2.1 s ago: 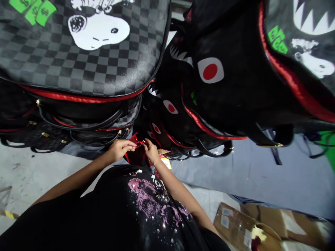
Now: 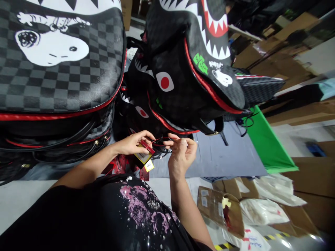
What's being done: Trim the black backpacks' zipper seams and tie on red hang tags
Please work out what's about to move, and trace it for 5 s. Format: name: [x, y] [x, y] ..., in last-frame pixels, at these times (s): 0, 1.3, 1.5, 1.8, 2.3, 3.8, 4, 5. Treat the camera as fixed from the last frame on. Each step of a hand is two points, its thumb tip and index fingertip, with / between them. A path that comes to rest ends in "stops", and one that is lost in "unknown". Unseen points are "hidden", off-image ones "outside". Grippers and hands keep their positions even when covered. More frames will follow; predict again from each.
red and yellow hang tag: [145, 151] [150, 148] [150, 148] [149, 152] [150, 153] [153, 154] [152, 154] [146, 153]
left hand: [150, 152]/[154, 140] [154, 144]/[156, 145] [154, 144]/[155, 146] [154, 144]/[155, 146] [150, 144]/[152, 146] [154, 144]/[156, 146] [156, 145]/[158, 146] [153, 146]/[155, 146]
right hand: [184, 139]/[182, 141] [160, 144]/[159, 148] [159, 145]/[157, 149] [160, 146]/[156, 150] [157, 147]/[155, 151] [163, 143]/[162, 145] [165, 143]/[164, 144] [159, 144]/[162, 145]

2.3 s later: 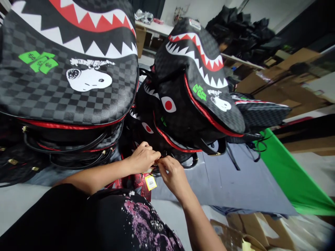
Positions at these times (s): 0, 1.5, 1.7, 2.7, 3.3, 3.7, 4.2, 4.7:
red and yellow hang tag: [152, 167] [155, 168] [154, 168] [149, 167] [149, 167] [148, 167] [153, 160] [152, 165]
left hand: [153, 159]/[155, 160] [157, 159]/[159, 161] [159, 159]/[160, 161] [156, 160]/[158, 161] [154, 159]/[156, 161] [154, 159]/[155, 161] [126, 161]/[126, 162] [119, 170]/[116, 168]
right hand: [160, 162]/[158, 166] [166, 158]/[165, 160] [167, 158]/[167, 160] [162, 159]/[164, 160] [159, 159]/[161, 160] [159, 159]/[161, 161] [163, 168]/[162, 164] [131, 173]/[132, 171]

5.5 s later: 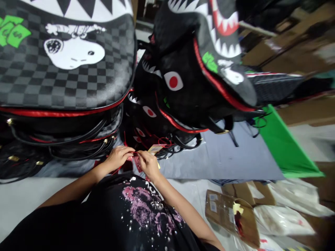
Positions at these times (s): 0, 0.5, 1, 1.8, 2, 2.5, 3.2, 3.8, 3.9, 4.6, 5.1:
red and yellow hang tag: [135, 160] hidden hidden [168, 129] [173, 127] [175, 130] [174, 131] [173, 129] [173, 130] stops
left hand: [132, 151]/[135, 151] [156, 124]/[161, 122] [176, 113]/[178, 114] [182, 119]/[182, 116] [188, 116]/[189, 117] [193, 120]/[194, 122] [189, 121]/[190, 123] [183, 122]/[184, 123] [183, 121]/[182, 123] [184, 122]/[187, 122] [187, 124]/[188, 126]
right hand: [139, 154]/[135, 153] [191, 116]/[197, 105] [200, 121]/[200, 115] [233, 112]/[230, 115] [220, 114]/[212, 115] [205, 121]/[200, 125] [202, 124]/[196, 129] [196, 125]/[192, 131] [195, 125]/[192, 129] [194, 122]/[196, 125] [194, 123]/[195, 127]

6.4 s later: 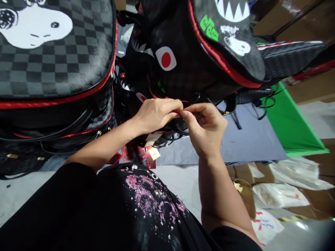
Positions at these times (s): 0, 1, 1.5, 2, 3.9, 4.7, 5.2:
red and yellow hang tag: hidden [169, 102] [158, 114] stops
red and yellow hang tag: hidden hidden hidden [125, 145] [131, 161] [68, 170] [48, 173]
left hand: [178, 112]/[179, 113] [181, 111]/[179, 114] [129, 138]/[130, 137] [127, 148]/[129, 143] [136, 151]/[134, 150] [68, 173]/[75, 165] [44, 165]/[53, 157]
right hand: [182, 111]/[185, 111] [181, 109]/[184, 111] [137, 142]/[137, 140] [129, 139]/[129, 144] [206, 180]/[204, 180] [123, 172]/[122, 171] [76, 161]/[76, 156]

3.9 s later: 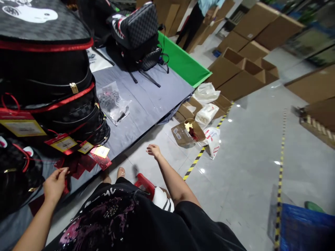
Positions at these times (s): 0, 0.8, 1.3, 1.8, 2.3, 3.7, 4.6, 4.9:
red and yellow hang tag: [66, 183] outside outside outside outside outside outside outside
left hand: [64, 169]/[66, 169] outside outside outside outside outside outside outside
right hand: [147, 143]/[148, 144] [64, 200]/[65, 199] outside outside outside/[3, 221] unknown

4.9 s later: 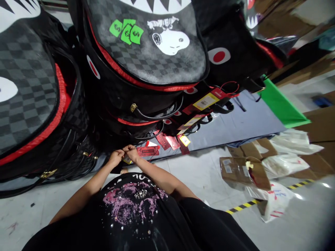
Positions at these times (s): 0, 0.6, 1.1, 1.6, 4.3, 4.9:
red and yellow hang tag: [127, 160] [125, 160] [124, 160] [123, 160] [129, 157] [135, 152]
left hand: [126, 152]/[124, 156] [125, 152]/[123, 153] [124, 152]/[122, 154] [123, 152]/[123, 154] [128, 151]/[128, 154] [137, 159]/[138, 153]

